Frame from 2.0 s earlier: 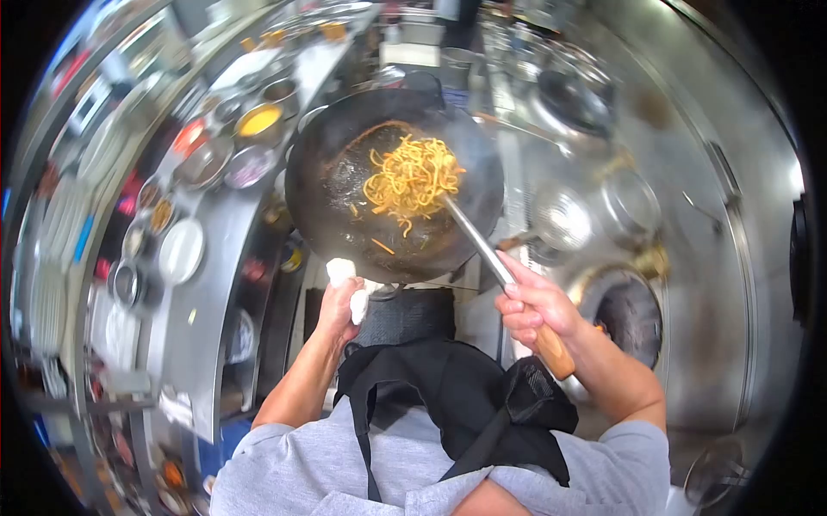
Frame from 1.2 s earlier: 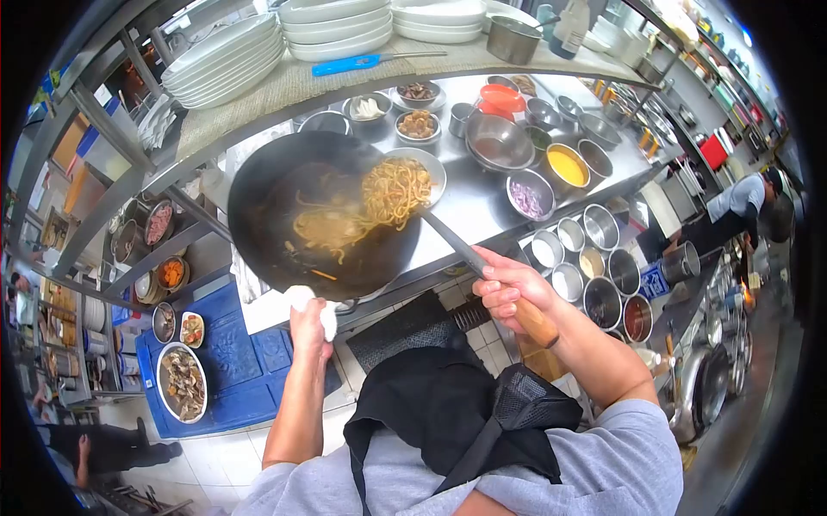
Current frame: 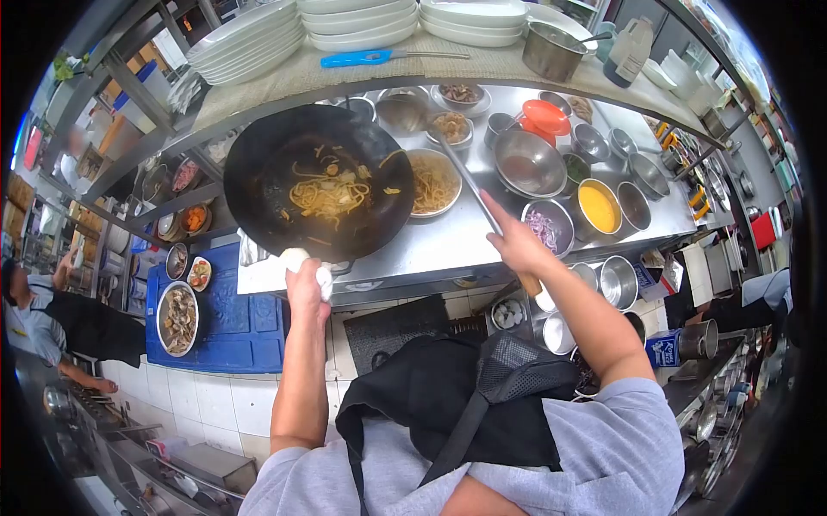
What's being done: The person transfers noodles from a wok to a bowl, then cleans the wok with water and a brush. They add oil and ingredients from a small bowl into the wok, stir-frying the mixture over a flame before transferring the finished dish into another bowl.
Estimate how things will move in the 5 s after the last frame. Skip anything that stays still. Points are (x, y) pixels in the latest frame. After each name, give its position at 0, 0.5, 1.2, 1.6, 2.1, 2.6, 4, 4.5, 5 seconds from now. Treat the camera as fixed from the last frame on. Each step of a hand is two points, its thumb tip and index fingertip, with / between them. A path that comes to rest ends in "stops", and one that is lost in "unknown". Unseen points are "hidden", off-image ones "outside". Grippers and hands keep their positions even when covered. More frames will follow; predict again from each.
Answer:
large black wok: (319, 184) (325, 172) (313, 173) (318, 172) (308, 174) (304, 173) (325, 169) (319, 174) (308, 173)
long steel ladle with wooden handle: (468, 181) (408, 215) (454, 204) (405, 188) (484, 160) (483, 174) (358, 183) (426, 166) (505, 161)
small white cloth pot holder: (308, 268) (311, 242) (301, 241) (305, 243) (300, 237) (288, 233) (310, 241) (300, 245) (292, 240)
left hand: (316, 255)/(311, 254) (317, 226)/(316, 224) (310, 227)/(307, 216) (313, 226)/(308, 219) (308, 222)/(301, 212) (295, 219)/(292, 211) (312, 225)/(309, 224) (302, 225)/(300, 222) (301, 224)/(297, 216)
right hand: (492, 235)/(487, 191) (483, 257)/(449, 229) (529, 232)/(496, 209) (467, 228)/(441, 196) (562, 172)/(525, 151) (558, 197)/(523, 175) (436, 225)/(407, 191) (504, 203)/(473, 175) (587, 190)/(549, 163)

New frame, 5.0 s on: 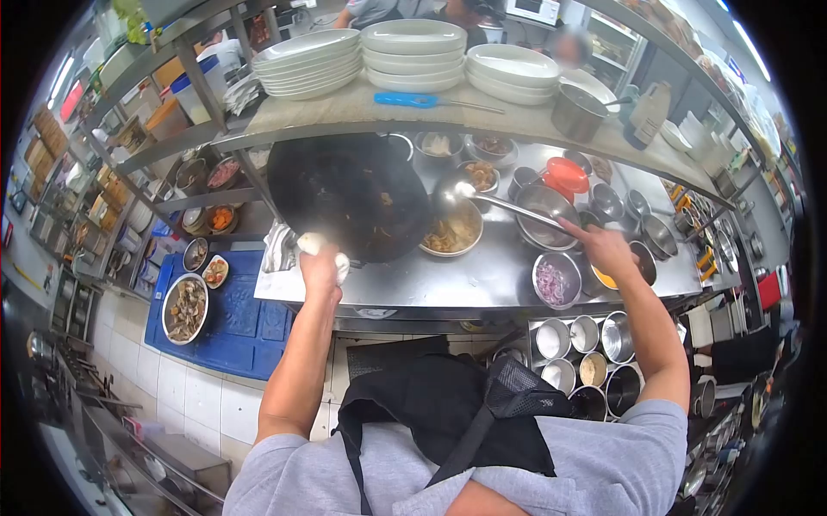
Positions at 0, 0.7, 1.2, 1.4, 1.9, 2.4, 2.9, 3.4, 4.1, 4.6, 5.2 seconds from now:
large black wok: (349, 196) (366, 204) (553, 385) outside outside stops
long steel ladle with wooden handle: (525, 212) (498, 255) (537, 473) outside outside outside outside hidden hidden hidden outside
small white cloth pot holder: (324, 253) (308, 259) (448, 372) (475, 498) outside outside outside outside outside outside outside
left hand: (336, 240)/(333, 232) (320, 254)/(318, 255) (463, 382)/(459, 383) outside/(476, 514) outside outside outside outside outside outside outside
right hand: (594, 243)/(563, 217) (511, 338)/(517, 323) outside outside outside outside outside unknown

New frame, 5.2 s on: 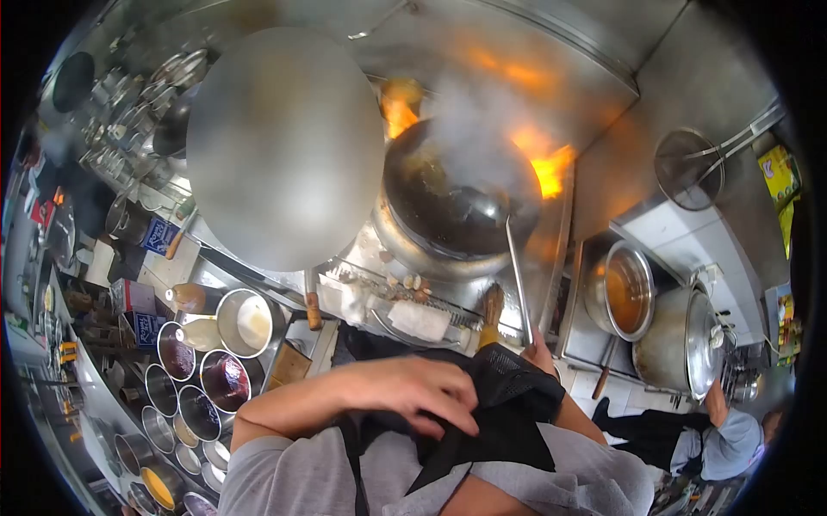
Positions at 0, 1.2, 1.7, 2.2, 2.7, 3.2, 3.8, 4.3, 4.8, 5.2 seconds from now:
large black wok: (461, 188) (461, 188) (461, 188) (461, 188) (461, 188) (452, 181) stops
long steel ladle with wooden handle: (517, 271) (308, 106) (449, 151) (555, 255) (523, 332) (520, 326) stops
small white cloth pot holder: (344, 298) hidden (348, 297) (339, 291) (397, 279) (371, 185) (388, 190) (385, 189) (375, 190) (377, 190)
bamboo wok brush: (491, 319) (491, 319) (491, 319) (491, 319) (491, 319) (539, 302) (419, 199) (431, 210) (433, 187) (471, 152)
left hand: (448, 425)/(470, 421) (194, 318)/(212, 305) (346, 306)/(325, 277) (349, 292)/(344, 275) (405, 257)/(415, 260) (388, 180)/(368, 179) (387, 190)/(366, 177) stops
right hand: (525, 351)/(534, 319) (322, 103)/(322, 109) (472, 167)/(474, 170) (525, 316)/(553, 286) (502, 381)/(520, 360) (527, 319)/(546, 293) (423, 200)/(427, 185) (432, 212)/(438, 197) (444, 201)/(451, 184) (478, 171)/(481, 164)

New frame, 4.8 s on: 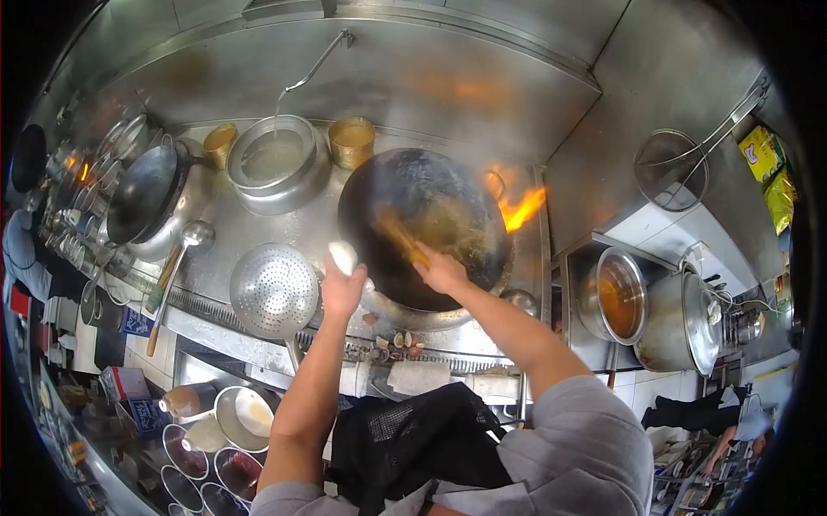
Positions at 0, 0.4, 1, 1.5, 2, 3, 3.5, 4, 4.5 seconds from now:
bamboo wok brush: (406, 243) (438, 194) (430, 206) (441, 196) (393, 264) (415, 223) (427, 200) (476, 281) (439, 272)
right hand: (421, 258)/(425, 236) (450, 216)/(452, 206) (437, 225)/(444, 213) (457, 214)/(456, 198) (402, 268)/(403, 252) (421, 241)/(429, 225) (437, 224)/(442, 206) (494, 290)/(486, 270) (460, 284)/(453, 263)

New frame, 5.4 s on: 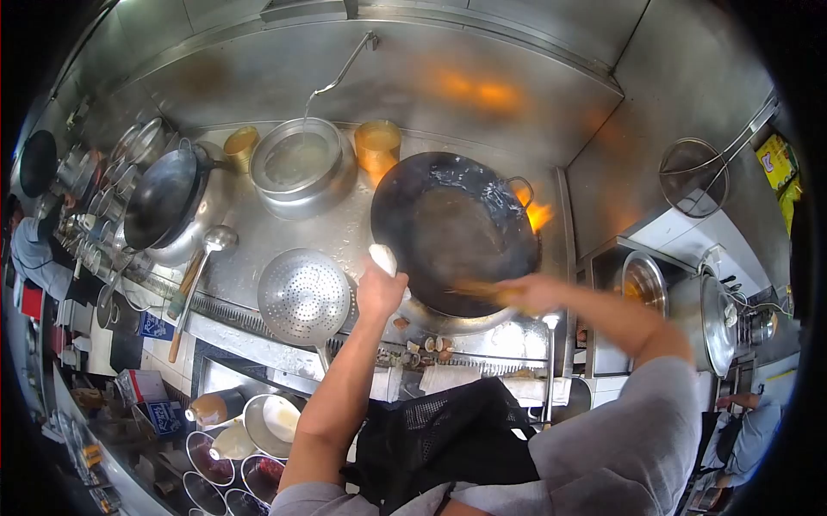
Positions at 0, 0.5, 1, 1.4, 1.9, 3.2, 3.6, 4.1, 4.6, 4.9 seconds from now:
large black wok: (454, 233) (455, 229) (458, 233) (448, 247) (483, 241) (471, 241) stops
long steel ladle with wooden handle: (552, 361) (552, 361) (552, 361) (552, 361) (552, 361) (552, 361) (549, 364) (584, 365) (580, 363) (574, 375)
small white cloth pot holder: (385, 262) (383, 264) (381, 264) (372, 265) (448, 253) (463, 368) (457, 366) (380, 372) stops
bamboo wok brush: (488, 292) (477, 278) (464, 282) (583, 331) (562, 320) (530, 367) stops
left hand: (400, 272)/(372, 260) (405, 275)/(374, 263) (402, 279)/(391, 265) (388, 288)/(363, 261) (476, 288)/(445, 255) (479, 372)/(462, 349) (470, 376)/(459, 357) (393, 388)/(382, 362) (462, 386)/(469, 369) (462, 398)/(468, 382)
right hand: (506, 296)/(496, 282) (499, 291)/(494, 273) (478, 286)/(474, 268) (590, 342)/(590, 330) (565, 328)/(568, 316) (561, 397)/(564, 386) (543, 429)/(549, 420) (559, 435)/(561, 429) (562, 431)/(563, 426) (558, 442)/(560, 436)

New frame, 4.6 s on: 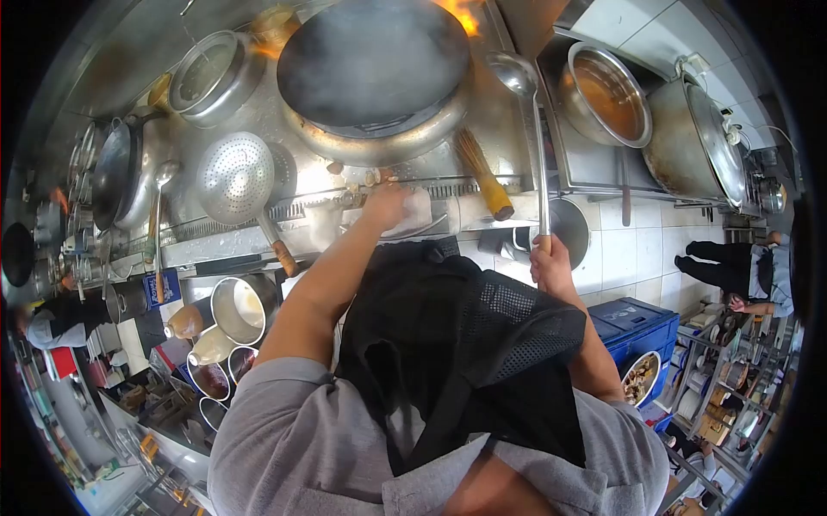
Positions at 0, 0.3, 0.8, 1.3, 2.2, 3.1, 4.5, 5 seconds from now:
large black wok: (373, 64) (373, 64) (373, 64) (373, 64) (373, 64) (373, 64) (346, 57) (346, 56)
long steel ladle with wooden handle: (539, 160) (536, 176) (500, 127) (243, 63) (208, 42) (506, 161) stops
small white cloth pot holder: (328, 224) (328, 224) (328, 224) (328, 224) (328, 224) (304, 179) (279, 109) (279, 108)
bamboo wok brush: (485, 175) (485, 175) (485, 175) (485, 175) (485, 175) (485, 175) (341, 91) (329, 77)
left hand: (405, 211)/(409, 191) (408, 225)/(412, 206) (407, 208)/(404, 202) (211, 285)/(204, 269) (285, 241)/(272, 223) (297, 160)/(307, 155) (282, 106)/(262, 109) (281, 106)/(263, 108)
right hand: (535, 247)/(536, 241) (534, 263)/(536, 255) (508, 228)/(510, 218) (244, 115)/(251, 71) (212, 46)/(212, 52) (510, 235)/(517, 205) (347, 94)/(350, 78) (334, 84)/(339, 66)

